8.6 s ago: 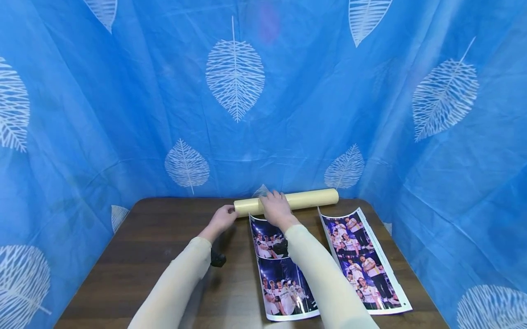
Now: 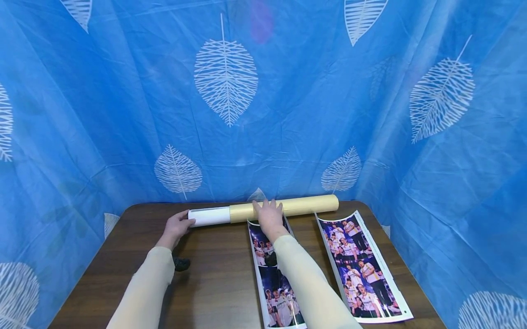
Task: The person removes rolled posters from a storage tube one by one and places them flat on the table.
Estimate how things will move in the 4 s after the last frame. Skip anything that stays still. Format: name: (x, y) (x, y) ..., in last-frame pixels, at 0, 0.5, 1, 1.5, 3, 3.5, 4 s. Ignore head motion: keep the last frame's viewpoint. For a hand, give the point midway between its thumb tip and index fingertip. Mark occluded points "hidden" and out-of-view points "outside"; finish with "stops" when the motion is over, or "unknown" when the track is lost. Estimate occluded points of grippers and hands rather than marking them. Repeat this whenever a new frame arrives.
poster with colorful purple group photos: (209, 217) (206, 217) (203, 218) (200, 220) (194, 217) (191, 219) (187, 220)
left hand: (191, 216) (185, 217) (178, 219) (171, 222) (160, 219) (152, 221) (145, 223)

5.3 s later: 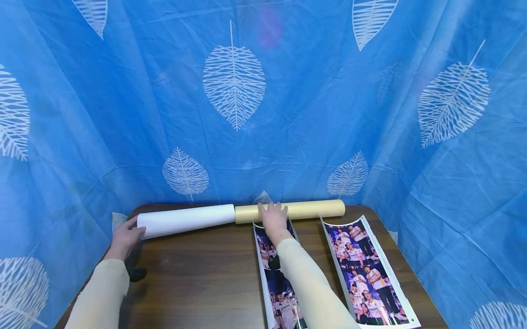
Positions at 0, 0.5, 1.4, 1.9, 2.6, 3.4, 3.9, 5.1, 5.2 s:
poster with colorful purple group photos: (187, 220) (184, 219) (179, 213) (177, 211) (192, 195) (230, 196) (231, 195) (221, 187) (220, 187)
left hand: (138, 222) (136, 218) (128, 206) (127, 198) (138, 187) (178, 202) (188, 205) (189, 182) (186, 180)
right hand: (265, 210) (264, 210) (262, 213) (261, 209) (229, 212) (237, 203) (237, 202) (254, 184) (253, 184)

